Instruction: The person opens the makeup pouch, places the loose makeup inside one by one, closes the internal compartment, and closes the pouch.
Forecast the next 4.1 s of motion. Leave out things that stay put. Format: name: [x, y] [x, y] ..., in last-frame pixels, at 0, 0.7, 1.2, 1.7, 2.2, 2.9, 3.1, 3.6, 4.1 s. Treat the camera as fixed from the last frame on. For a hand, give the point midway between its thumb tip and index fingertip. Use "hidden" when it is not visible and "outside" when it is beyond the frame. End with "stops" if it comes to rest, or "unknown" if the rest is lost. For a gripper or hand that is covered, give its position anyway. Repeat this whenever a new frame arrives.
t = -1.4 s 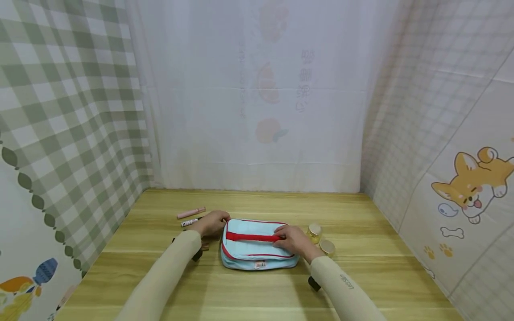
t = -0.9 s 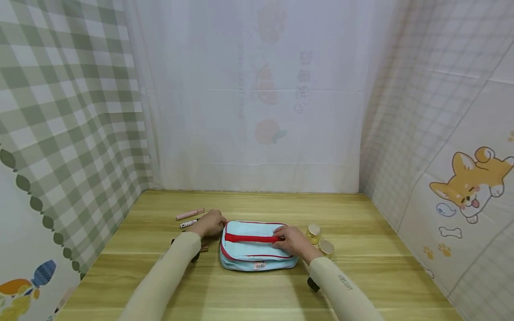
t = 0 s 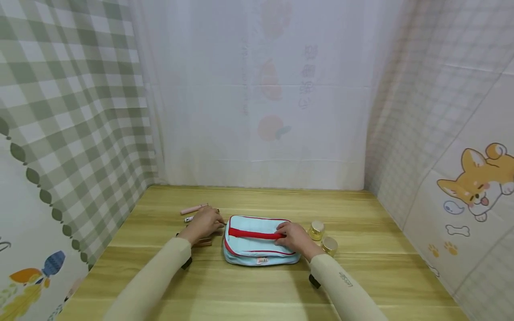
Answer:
left hand: [227, 227] [223, 236] [222, 245] [229, 258] [245, 265] [267, 260] [257, 244] [249, 237] [249, 239]
right hand: [280, 242] [279, 243] [279, 243] [279, 243] [279, 244] [280, 242] [280, 240] [275, 241] [266, 272]

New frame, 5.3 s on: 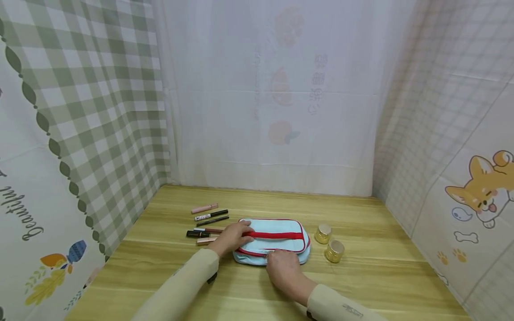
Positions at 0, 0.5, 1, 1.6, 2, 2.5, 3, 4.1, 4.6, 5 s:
right hand: [277, 265] [278, 266] [280, 262] [296, 260] [306, 260] [321, 249] [324, 235] [322, 236] [322, 236] [320, 232]

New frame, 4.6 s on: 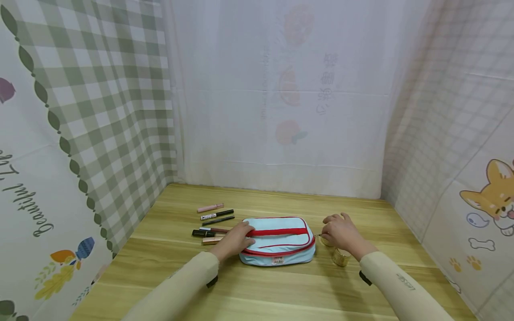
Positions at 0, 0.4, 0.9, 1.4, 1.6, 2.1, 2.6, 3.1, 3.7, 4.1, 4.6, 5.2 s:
left hand: [259, 238] [259, 241] [259, 242] [259, 243] [260, 243] [259, 235] [256, 233] [258, 242] [255, 237] [251, 229] [251, 219] [251, 214]
right hand: [329, 239] [327, 234] [321, 226] [310, 217] [307, 215] [307, 215] [304, 227] [305, 250] [306, 250] [307, 240] [310, 227] [311, 219]

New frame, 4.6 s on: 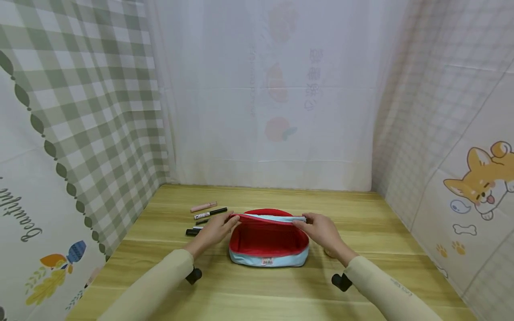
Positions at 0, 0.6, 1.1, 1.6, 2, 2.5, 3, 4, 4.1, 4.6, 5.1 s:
left hand: [243, 216] [243, 211] [243, 203] [243, 198] [245, 198] [245, 198] [247, 205] [252, 225] stops
right hand: [302, 222] [302, 214] [302, 205] [308, 203] [306, 200] [304, 201] [297, 207] [295, 215] [296, 214] [299, 210] [301, 200]

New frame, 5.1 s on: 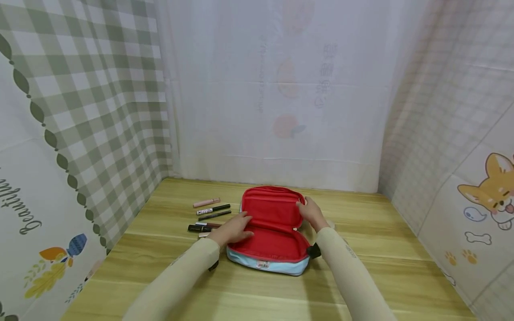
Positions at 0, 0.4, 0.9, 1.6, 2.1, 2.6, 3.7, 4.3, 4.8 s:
thin dark makeup pencil: [215, 216] [215, 216] [215, 216] [215, 216] [215, 216] [216, 218] [228, 197] [253, 198] [259, 198]
left hand: [257, 227] [261, 228] [239, 215] [212, 217] [212, 221] [213, 223] [227, 202] [250, 199] [258, 200]

